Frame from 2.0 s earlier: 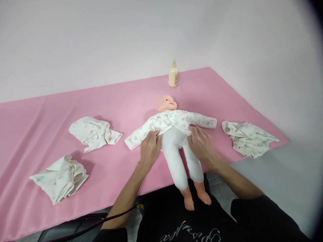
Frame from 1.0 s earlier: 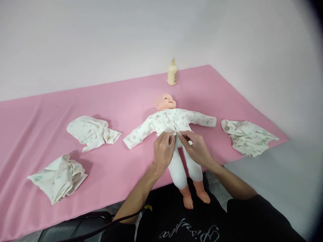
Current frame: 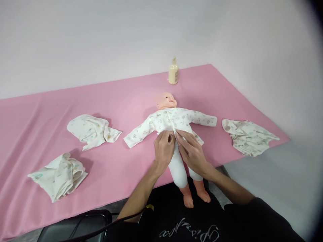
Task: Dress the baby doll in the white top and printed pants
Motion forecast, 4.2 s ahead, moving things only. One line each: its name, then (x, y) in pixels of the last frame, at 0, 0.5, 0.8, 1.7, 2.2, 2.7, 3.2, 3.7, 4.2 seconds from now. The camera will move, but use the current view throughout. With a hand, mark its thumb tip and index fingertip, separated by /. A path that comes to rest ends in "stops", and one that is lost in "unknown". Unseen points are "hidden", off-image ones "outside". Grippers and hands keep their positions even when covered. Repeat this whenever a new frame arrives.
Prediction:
left hand: (173, 135)/(175, 137) (174, 136)/(176, 136) (172, 136)/(178, 134) (172, 134)/(175, 137) (173, 133)/(174, 139) (172, 135)/(172, 140) (173, 138)/(177, 139) (176, 152)/(175, 140) (171, 162)/(178, 154)
right hand: (180, 144)/(173, 133) (180, 145)/(172, 133) (181, 146)/(172, 133) (182, 148)/(172, 133) (182, 148)/(175, 134) (179, 149)/(174, 133) (183, 150)/(175, 133) (187, 153)/(182, 136) (189, 153)/(181, 148)

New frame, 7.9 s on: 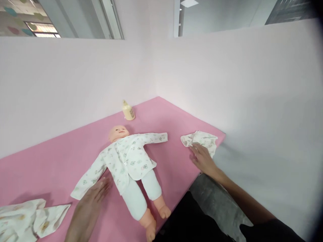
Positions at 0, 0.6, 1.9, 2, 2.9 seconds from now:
printed baby pants: (203, 141) (174, 155) (154, 171) (153, 167) (124, 207)
right hand: (191, 156)/(187, 148) (182, 135)/(182, 132) (156, 149)/(167, 144) (167, 121)/(179, 124) (160, 169)/(153, 151)

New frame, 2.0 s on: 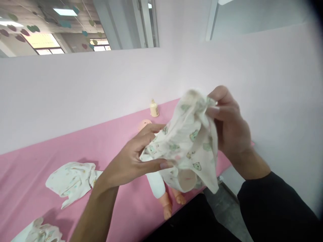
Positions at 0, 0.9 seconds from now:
printed baby pants: (186, 143) (163, 166)
left hand: (169, 160)/(167, 147) (159, 146)/(156, 147)
right hand: (206, 105)/(213, 109) (192, 144)/(189, 129)

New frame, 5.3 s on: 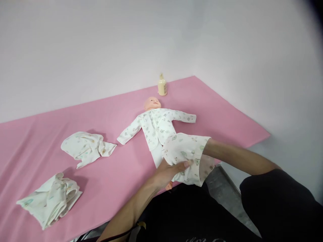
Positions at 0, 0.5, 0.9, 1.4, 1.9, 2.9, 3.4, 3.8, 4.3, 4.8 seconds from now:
printed baby pants: (186, 156) (168, 177) (190, 224) (172, 207) (170, 206) (167, 190) (162, 189) (163, 190) (165, 186) (163, 189)
left hand: (188, 164)/(189, 160) (148, 177)/(151, 196) unknown

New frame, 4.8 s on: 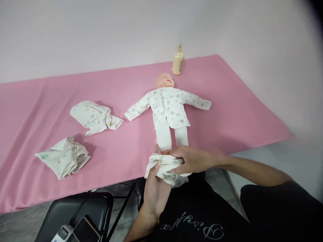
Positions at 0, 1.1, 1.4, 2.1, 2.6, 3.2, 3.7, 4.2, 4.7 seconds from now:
printed baby pants: (168, 168) (166, 165) (167, 160) (170, 158) (173, 168) (178, 159) (178, 163) (184, 166) (185, 164)
left hand: (158, 160)/(159, 146) (160, 160)/(163, 146) (169, 174)/(169, 159) (160, 166)/(157, 163) (179, 152)/(175, 145) (177, 139)/(169, 142) (180, 154)/(178, 147) (180, 143)/(181, 139) (177, 143)/(188, 150)
right hand: (175, 173)/(174, 171) (172, 163)/(175, 157) (174, 152)/(176, 149) (180, 150)/(179, 138) (177, 180)/(178, 175) (197, 168)/(196, 165) (195, 178)/(189, 175) unknown

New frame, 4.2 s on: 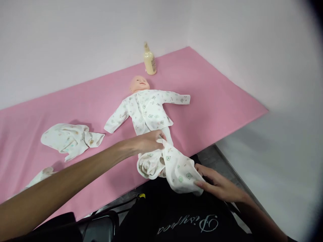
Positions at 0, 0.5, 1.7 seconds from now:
printed baby pants: (172, 168) (170, 167) (160, 159)
left hand: (163, 146)/(165, 141) (157, 149)/(170, 152) (164, 142)/(164, 142)

